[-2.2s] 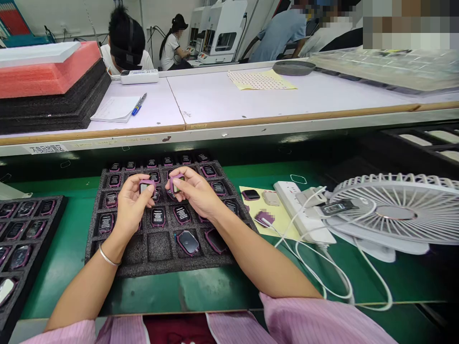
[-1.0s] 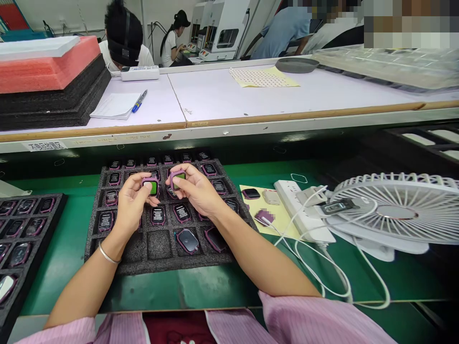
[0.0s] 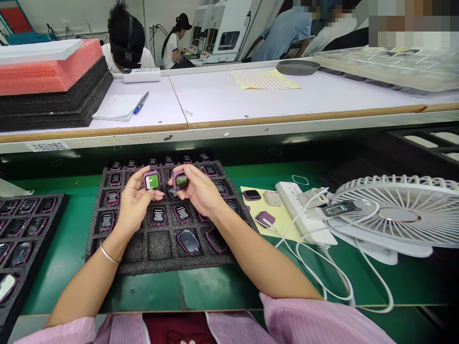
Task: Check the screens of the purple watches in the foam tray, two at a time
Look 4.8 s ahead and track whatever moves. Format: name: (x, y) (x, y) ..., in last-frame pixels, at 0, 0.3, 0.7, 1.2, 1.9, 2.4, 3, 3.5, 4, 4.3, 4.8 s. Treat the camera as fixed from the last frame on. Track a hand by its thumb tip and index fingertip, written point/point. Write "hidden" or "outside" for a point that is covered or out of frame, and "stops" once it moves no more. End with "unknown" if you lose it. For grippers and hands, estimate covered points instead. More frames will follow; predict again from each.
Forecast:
purple smartwatch: (151, 181) (152, 180) (152, 189) (153, 189) (150, 187) (105, 230) (102, 249) stops
purple smartwatch: (180, 181) (181, 180) (181, 180) (181, 180) (174, 182) (147, 227) (130, 258) stops
purple smartwatch: (189, 241) (189, 241) (189, 241) (189, 241) (189, 241) (189, 241) (189, 241) (183, 232) (147, 185) (147, 188) (149, 190)
purple smartwatch: (217, 240) (217, 240) (217, 240) (217, 240) (217, 240) hidden hidden (215, 231) (166, 189) (166, 191) (172, 191)
left hand: (156, 189)/(149, 169) (154, 187)/(149, 169) (152, 180)/(150, 178) (155, 186)/(151, 178) (161, 189)/(151, 177) (115, 241)/(110, 218) (169, 246)/(166, 237) (192, 238)/(183, 231) (158, 188)/(150, 171) (156, 189)/(152, 174) (158, 191)/(154, 175)
right hand: (184, 165)/(175, 171) (184, 165)/(175, 171) (184, 165)/(175, 171) (185, 165)/(175, 171) (178, 179)/(169, 171) (148, 235)/(141, 211) (194, 233)/(196, 224) (207, 230)/(208, 229) (169, 189)/(162, 174) (171, 191)/(161, 176) (180, 193)/(167, 176)

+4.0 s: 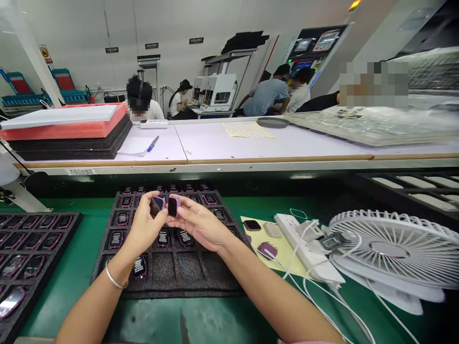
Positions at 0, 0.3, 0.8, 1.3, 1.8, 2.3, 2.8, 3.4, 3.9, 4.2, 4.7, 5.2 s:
purple smartwatch: (156, 205) (157, 207) (159, 209) (159, 210) (160, 208) (161, 210) (161, 211) (161, 211) (161, 210) (165, 207) (168, 208) (169, 209)
purple smartwatch: (173, 206) (173, 208) (178, 208) (179, 209) (180, 208) (180, 210) (179, 210) (180, 210) (180, 210) (184, 206) stops
left hand: (165, 208)/(159, 194) (164, 208)/(161, 196) (166, 211)/(163, 197) (167, 213)/(164, 197) (170, 211)/(166, 199) (170, 213)/(166, 199) (170, 212)/(165, 198) (170, 213)/(166, 199) (171, 211)/(166, 198) (168, 202)/(164, 194) (172, 211)/(168, 198) (171, 212)/(169, 200)
right hand: (175, 207)/(169, 196) (177, 210)/(169, 198) (184, 212)/(174, 199) (185, 213)/(174, 199) (187, 210)/(175, 199) (187, 211)/(175, 200) (187, 211)/(174, 201) (187, 211)/(174, 201) (186, 210)/(174, 200) (186, 204)/(180, 194) (183, 212)/(180, 199) (183, 210)/(180, 199)

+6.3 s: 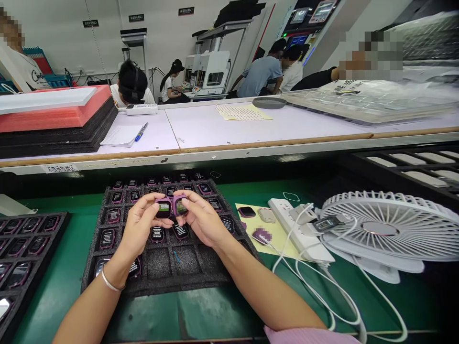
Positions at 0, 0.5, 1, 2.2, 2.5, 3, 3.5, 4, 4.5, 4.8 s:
purple smartwatch: (163, 208) (163, 208) (162, 207) hidden hidden (147, 196) (151, 192) stops
purple smartwatch: (180, 205) (180, 205) (179, 206) outside (240, 306) (179, 194) stops
right hand: (180, 199)/(174, 195) (175, 206)/(174, 195) (176, 208)/(173, 196) outside (226, 328)/(200, 256) (191, 182)/(174, 181) (185, 184)/(173, 178) (178, 203)/(173, 181) (177, 208)/(172, 182) (179, 207)/(173, 180)

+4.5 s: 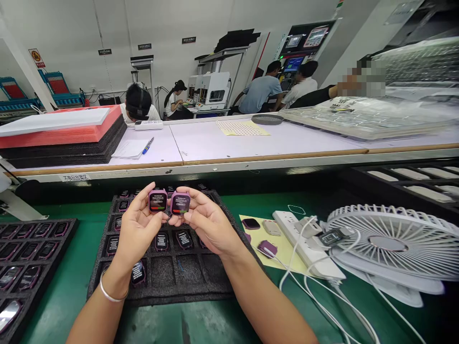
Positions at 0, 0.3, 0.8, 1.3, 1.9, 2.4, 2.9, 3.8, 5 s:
purple smartwatch: (158, 201) (158, 200) (156, 201) (157, 203) (167, 208) (166, 208) (152, 140) (145, 69) (158, 205)
purple smartwatch: (180, 203) (181, 203) (182, 204) (181, 204) (187, 206) (186, 204) (174, 138) (185, 54) (177, 203)
left hand: (166, 211)/(156, 183) (166, 211)/(156, 184) (164, 211)/(153, 185) (164, 211)/(155, 186) (166, 212)/(164, 193) (163, 214)/(164, 194) (151, 150)/(150, 124) (163, 89)/(135, 32) (167, 211)/(156, 186)
right hand: (181, 215)/(177, 191) (183, 214)/(178, 190) (184, 214)/(179, 189) (182, 213)/(177, 190) (183, 208)/(180, 192) (181, 213)/(179, 193) (180, 127)/(172, 124) (189, 84)/(179, 23) (179, 208)/(173, 188)

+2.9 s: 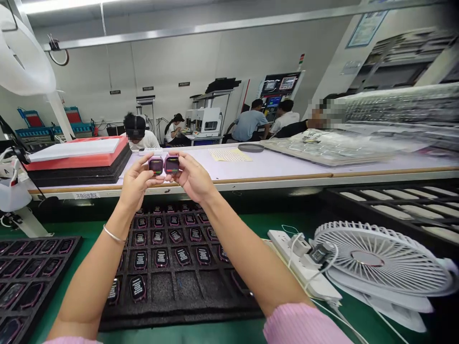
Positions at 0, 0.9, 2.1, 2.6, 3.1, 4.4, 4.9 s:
purple smartwatch: (156, 165) (153, 124) (159, 219) (161, 219) (163, 219) (167, 234) (166, 279)
purple smartwatch: (172, 164) (176, 120) (175, 218) (176, 218) (178, 217) (187, 230) (187, 274)
left hand: (155, 172)/(155, 154) (164, 136)/(148, 105) (167, 222)/(158, 202) (167, 222)/(160, 206) (166, 222)/(162, 207) (172, 251)/(169, 224) (164, 298)/(166, 269)
right hand: (176, 157)/(171, 154) (180, 135)/(173, 105) (177, 220)/(172, 203) (177, 223)/(173, 207) (177, 224)/(174, 208) (188, 243)/(181, 221) (190, 299)/(181, 269)

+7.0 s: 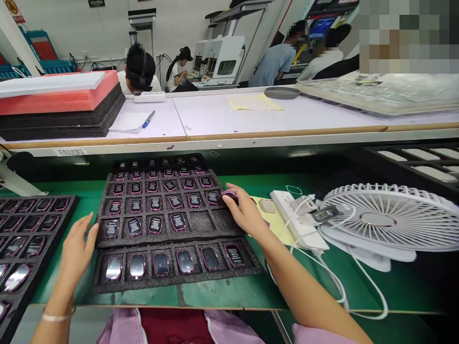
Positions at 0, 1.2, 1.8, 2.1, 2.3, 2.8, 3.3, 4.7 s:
purple smartwatch: (229, 195) (169, 190) (173, 193) (171, 195) (171, 195) (175, 191) stops
purple smartwatch: (113, 268) (147, 192) stops
left hand: (99, 228)/(98, 221) (158, 197)/(153, 180) stops
right hand: (223, 195)/(225, 195) (174, 196)/(166, 179) (181, 197)/(168, 178) (179, 199)/(166, 181) (180, 199)/(166, 181) (183, 193)/(169, 178) (183, 197)/(168, 179) (183, 199)/(168, 181)

